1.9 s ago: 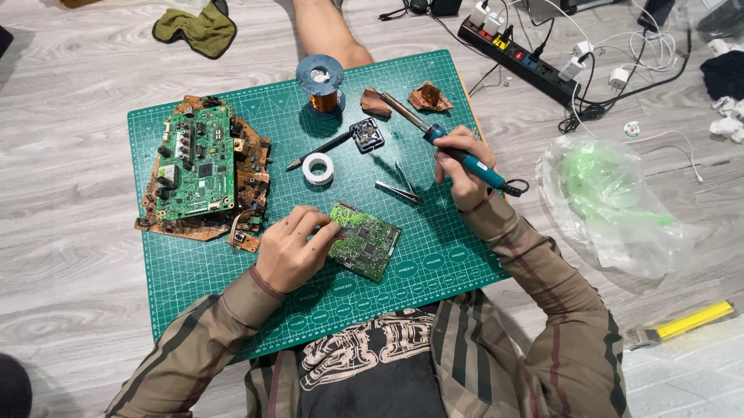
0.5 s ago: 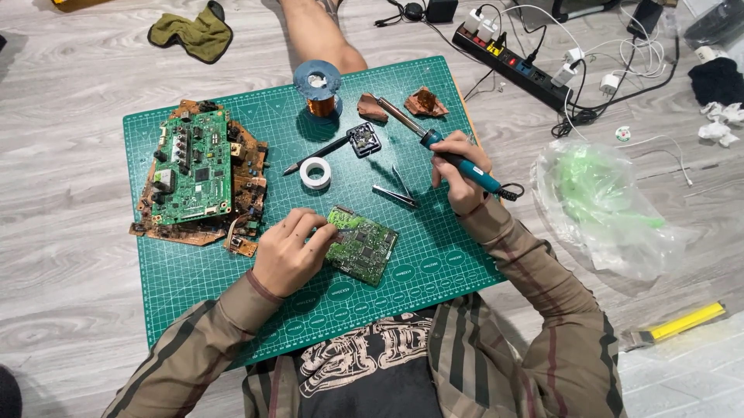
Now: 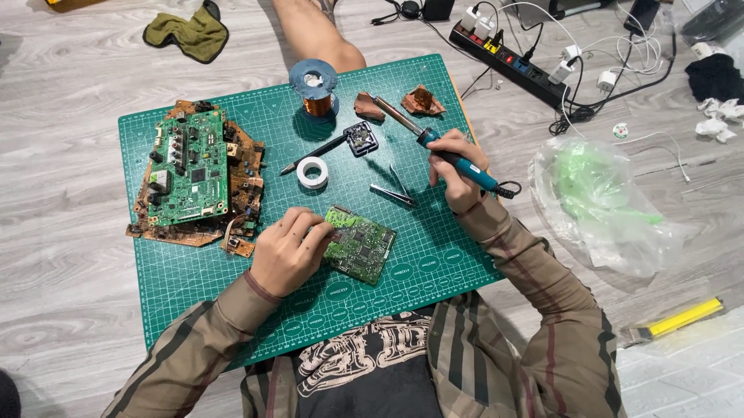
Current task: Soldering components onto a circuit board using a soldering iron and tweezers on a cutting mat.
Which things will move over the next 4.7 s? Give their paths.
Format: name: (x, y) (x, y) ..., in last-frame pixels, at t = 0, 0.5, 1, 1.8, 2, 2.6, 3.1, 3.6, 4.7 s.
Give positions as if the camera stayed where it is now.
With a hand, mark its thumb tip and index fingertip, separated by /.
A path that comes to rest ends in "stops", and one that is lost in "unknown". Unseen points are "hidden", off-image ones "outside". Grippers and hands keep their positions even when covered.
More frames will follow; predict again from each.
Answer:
teal-handled soldering iron: (435, 143) (437, 142) (462, 128) (426, 117) (422, 119) (414, 120) stops
left hand: (333, 225)/(329, 228) (334, 225)/(330, 228) (337, 224)/(334, 226) (334, 225)/(329, 226) (334, 224)/(328, 225) (333, 224)/(331, 225) (336, 226)/(334, 225) (327, 221)/(332, 220) (326, 226)/(328, 213)
right hand: (436, 153)/(427, 148) (437, 154)/(428, 148) (482, 119)/(464, 118) (442, 115)/(429, 109) (438, 118)/(424, 115) (440, 118)/(408, 128) (436, 121)/(404, 131) (433, 126)/(417, 130) (397, 385)/(380, 411)

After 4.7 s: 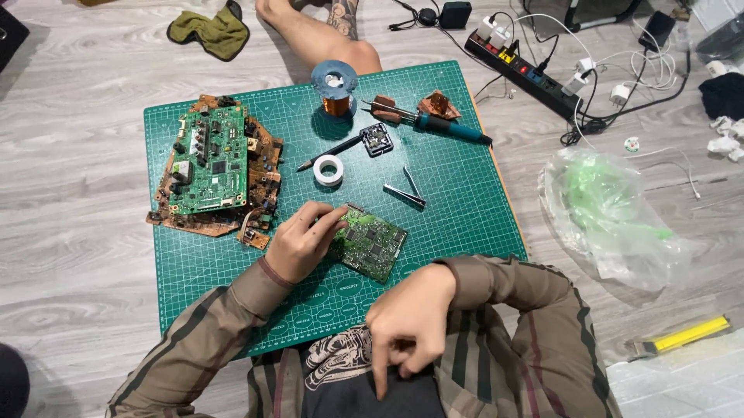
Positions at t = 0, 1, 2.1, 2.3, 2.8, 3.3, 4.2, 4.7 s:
right hand: (407, 372)/(390, 396) (478, 28)/outside (452, 138)/(460, 126) (452, 138)/(459, 126) (452, 141)/(458, 129) (455, 135)/(458, 119) (450, 135)/(445, 110) (422, 121)/(424, 92)

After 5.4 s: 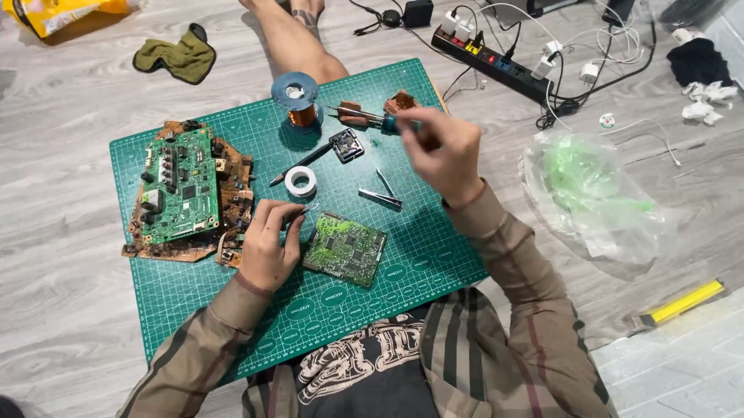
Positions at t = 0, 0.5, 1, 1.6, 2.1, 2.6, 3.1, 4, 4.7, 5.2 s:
right hand: (401, 120)/(392, 117) (384, 140)/(378, 141) (383, 135)/(379, 133) (390, 129)/(386, 131) (388, 134)/(393, 142) (386, 134)/(392, 141) (415, 122)/(420, 118) (418, 128)/(421, 122) stops

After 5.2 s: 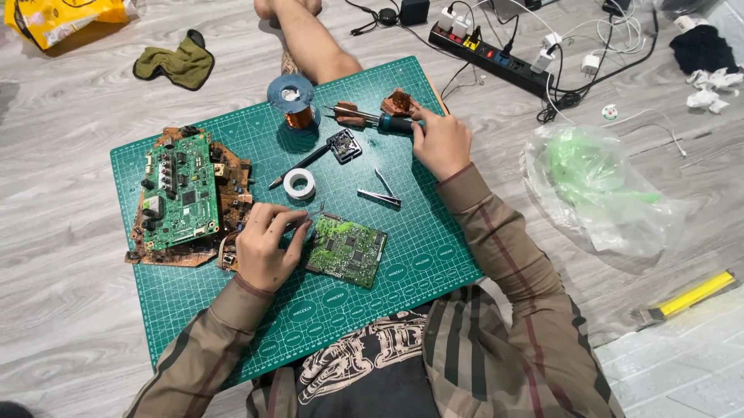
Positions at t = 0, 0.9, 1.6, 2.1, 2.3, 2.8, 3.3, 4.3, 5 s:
right hand: (418, 127)/(418, 122) (415, 135)/(417, 124) (414, 136)/(417, 124) (415, 136)/(417, 125) (417, 136)/(417, 123) outside outside/(530, 19) outside outside

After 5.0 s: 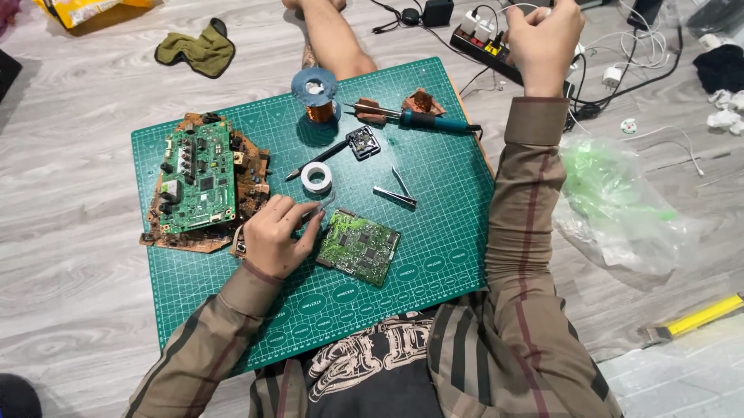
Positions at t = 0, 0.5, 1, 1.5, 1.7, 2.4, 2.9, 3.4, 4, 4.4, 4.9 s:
right hand: (517, 9)/(532, 6) (522, 13)/outside (530, 8)/outside (522, 9)/outside (521, 9)/outside outside outside outside/(492, 7) (403, 28)/(407, 5) outside (383, 70)/(379, 13)

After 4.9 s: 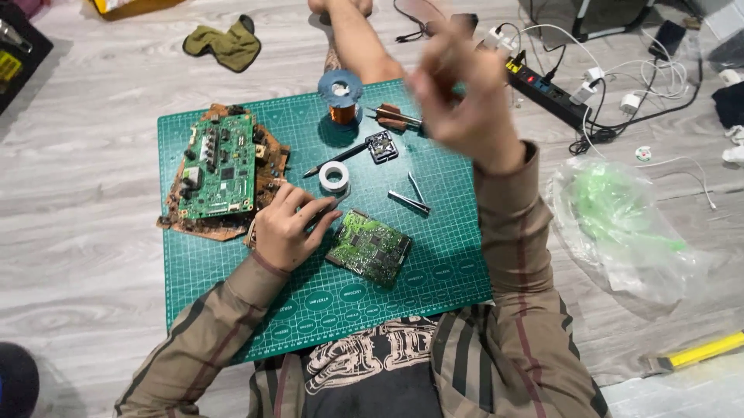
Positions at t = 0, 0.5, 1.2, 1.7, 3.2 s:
left hand: (337, 208)/(332, 200) (333, 206)/(328, 197) (328, 203)/(326, 198) stops
right hand: (413, 70)/(418, 12) (405, 57)/outside (400, 67)/outside (406, 65)/outside (442, 366)/(439, 368)

